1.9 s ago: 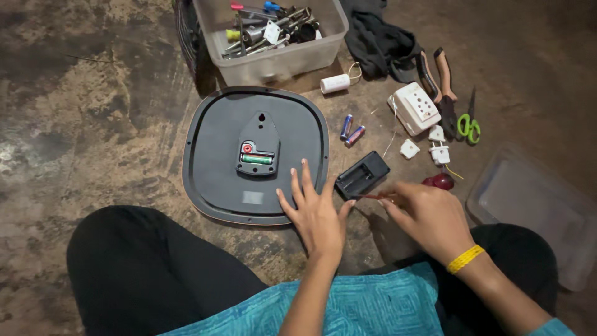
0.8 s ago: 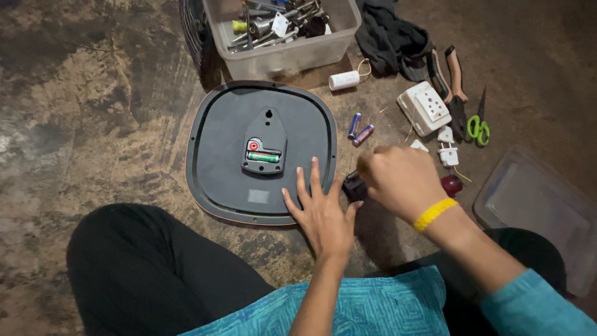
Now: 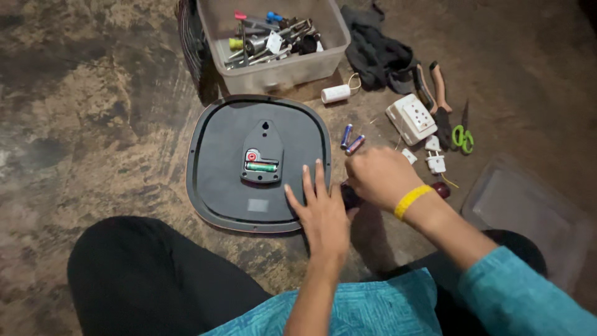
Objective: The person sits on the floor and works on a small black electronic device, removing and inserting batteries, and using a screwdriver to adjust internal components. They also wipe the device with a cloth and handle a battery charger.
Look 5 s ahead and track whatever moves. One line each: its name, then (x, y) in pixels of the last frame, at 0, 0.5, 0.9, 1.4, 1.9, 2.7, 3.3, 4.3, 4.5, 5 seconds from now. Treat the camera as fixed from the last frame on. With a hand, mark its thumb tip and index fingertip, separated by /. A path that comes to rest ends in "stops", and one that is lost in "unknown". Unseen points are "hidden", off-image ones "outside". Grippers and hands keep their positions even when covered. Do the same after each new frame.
small black battery-powered device: (351, 196) (372, 194) (394, 186) (387, 201) (382, 198) (366, 190) (388, 201) (397, 199) (392, 199) (392, 205)
thin orange-handled screwdriver: (347, 181) (383, 170) (382, 167) (385, 177) (382, 176) (364, 176) hidden hidden hidden (367, 176)
left hand: (356, 213)/(336, 184) (337, 179)/(346, 172) (365, 207)/(341, 179) (363, 211)/(342, 184) (364, 241)/(337, 177) stops
right hand: (352, 179)/(360, 176) (396, 175)/(389, 166) (390, 177)/(386, 163) (395, 185)/(390, 178) (389, 177)/(387, 171) (368, 175)/(366, 170) (373, 175)/(372, 172) (369, 161)/(372, 162) (367, 171)/(369, 168) (377, 171)/(381, 167)

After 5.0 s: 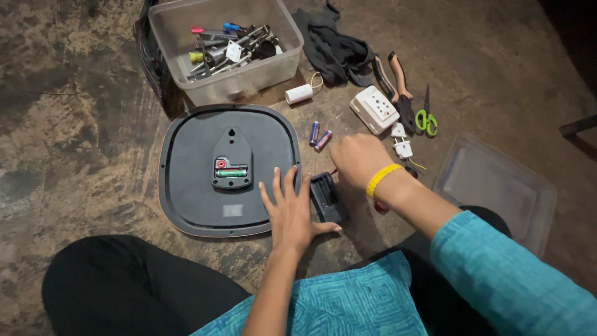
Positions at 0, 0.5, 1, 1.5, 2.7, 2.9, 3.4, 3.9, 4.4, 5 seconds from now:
thin orange-handled screwdriver: (335, 172) hidden hidden hidden hidden hidden (352, 167) (346, 164) (345, 163) (357, 165)
right hand: (343, 166)/(347, 161) (339, 169)/(339, 161) (336, 175)/(338, 165) (332, 180)/(339, 178) (335, 185)/(332, 175) (330, 175)/(315, 158) (354, 158)/(368, 162) (353, 161)/(355, 154) (348, 158)/(346, 146) (358, 167)/(367, 157)

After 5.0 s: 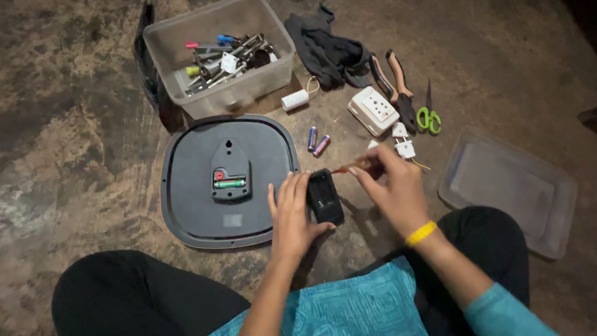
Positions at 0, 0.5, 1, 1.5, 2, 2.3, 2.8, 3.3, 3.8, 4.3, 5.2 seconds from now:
small black battery-powered device: (325, 197) (324, 197) (325, 197) (325, 197) (325, 196) (324, 195) (324, 197) (324, 197) (324, 194) (328, 196) (335, 211)
thin orange-handled screwdriver: (353, 168) (363, 179) (360, 183) (357, 175) (344, 171) (335, 171) (388, 167) (367, 180) hidden hidden (369, 193)
blue and red AA battery: (321, 146) (321, 146) (321, 146) (321, 146) (321, 146) (321, 146) (321, 146) (321, 146) (319, 152) (352, 172) (355, 198)
left hand: (333, 231)/(307, 173) (331, 230)/(307, 173) (331, 230)/(307, 174) (331, 231)/(307, 174) (332, 230)/(309, 172) (332, 229)/(307, 172) (332, 228)/(306, 173) (333, 227)/(305, 172) (334, 225)/(305, 167) (338, 230)/(308, 167) (319, 217)/(329, 195)
right hand: (354, 170)/(363, 160) (375, 185)/(385, 183) (371, 187)/(382, 185) (361, 182)/(374, 179) (350, 173)/(361, 170) (348, 180)/(346, 174) (394, 176)/(389, 167) (385, 182)/(381, 167) (329, 153)/(329, 142) (361, 181)/(362, 170) (368, 203)/(370, 198)

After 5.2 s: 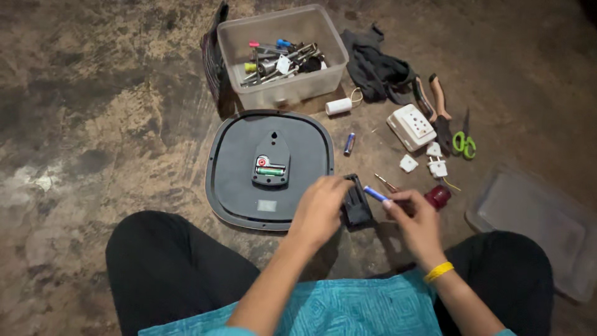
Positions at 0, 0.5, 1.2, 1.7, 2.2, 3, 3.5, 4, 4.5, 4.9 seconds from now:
small black battery-powered device: (355, 202) (360, 186) (295, 180) (302, 188) stops
blue and red AA battery: (376, 194) (419, 171) (357, 177) (335, 183) (298, 188) (290, 189) (288, 194) (291, 189) stops
blue and red AA battery: (349, 144) (349, 144) (349, 144) (349, 144) (349, 144) (349, 144) (349, 144) (349, 144) (343, 149) (320, 165)
left hand: (339, 205)/(352, 186) (354, 192)/(368, 181) (308, 189)/(272, 159) (300, 223)/(288, 165) (304, 223)/(287, 158) (303, 220)/(289, 159) (304, 221)/(289, 158) (309, 223)/(290, 158) (304, 196)/(289, 159) (302, 203)/(289, 161)
right hand: (388, 201)/(390, 197) (434, 183)/(436, 180) (378, 172)/(370, 163) (351, 175)/(343, 168) (311, 178)/(307, 173) (303, 184)/(305, 176) (315, 212)/(296, 181) (357, 172)/(353, 147) (344, 159)/(344, 150) (309, 191)/(318, 166)

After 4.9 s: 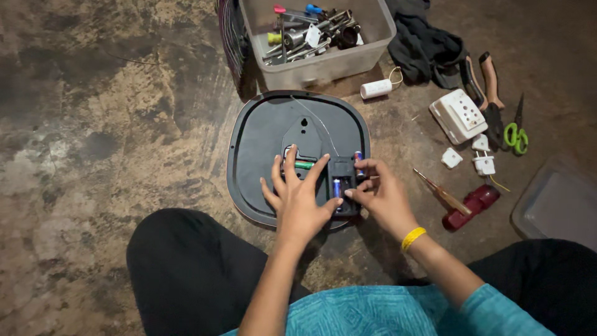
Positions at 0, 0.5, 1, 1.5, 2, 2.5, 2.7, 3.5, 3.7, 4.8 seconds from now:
blue and red AA battery: (359, 164) (369, 176) (373, 188) (372, 186) (352, 197) (347, 199) (346, 199) (358, 198) (351, 196) (346, 196)
left hand: (340, 206)/(327, 159) (339, 203)/(323, 159) (355, 212)/(359, 172) (346, 226)/(332, 161) (344, 220)/(332, 161) stops
right hand: (346, 193)/(356, 166) (373, 191)/(372, 186) (375, 202)/(384, 177) (374, 195)/(378, 169) (356, 197)/(356, 179) (362, 203)/(351, 181) (363, 210)/(351, 177) (360, 193)/(364, 179) (353, 196)/(357, 183) (351, 214)/(350, 206)

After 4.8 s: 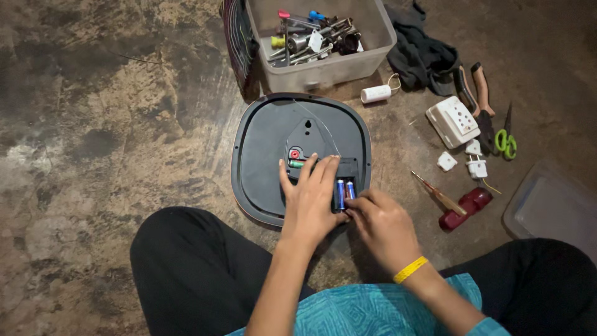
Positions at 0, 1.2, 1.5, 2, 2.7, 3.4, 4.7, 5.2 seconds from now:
small black battery-powered device: (346, 185) (344, 184) (342, 185) (350, 193) (347, 196) (358, 198) (383, 174) (378, 178)
blue and red AA battery: (340, 194) (340, 193) (339, 190) (351, 207) (351, 211) (366, 214) hidden (382, 196)
blue and red AA battery: (351, 193) (350, 192) (347, 190) (359, 205) (357, 208) (373, 211) hidden (391, 192)
left hand: (347, 218)/(334, 158) (349, 224)/(337, 157) (346, 189)/(318, 147) (327, 160)/(328, 153) (327, 141)/(332, 143) (299, 113)/(307, 117) (309, 112)/(316, 98) (336, 104)/(331, 82)
right hand: (352, 213)/(351, 205) (355, 204)/(368, 204) (348, 192)/(367, 174) (340, 217)/(365, 157) (342, 220)/(355, 158) (360, 223)/(359, 159) (382, 196)/(386, 140) (370, 202)/(385, 141)

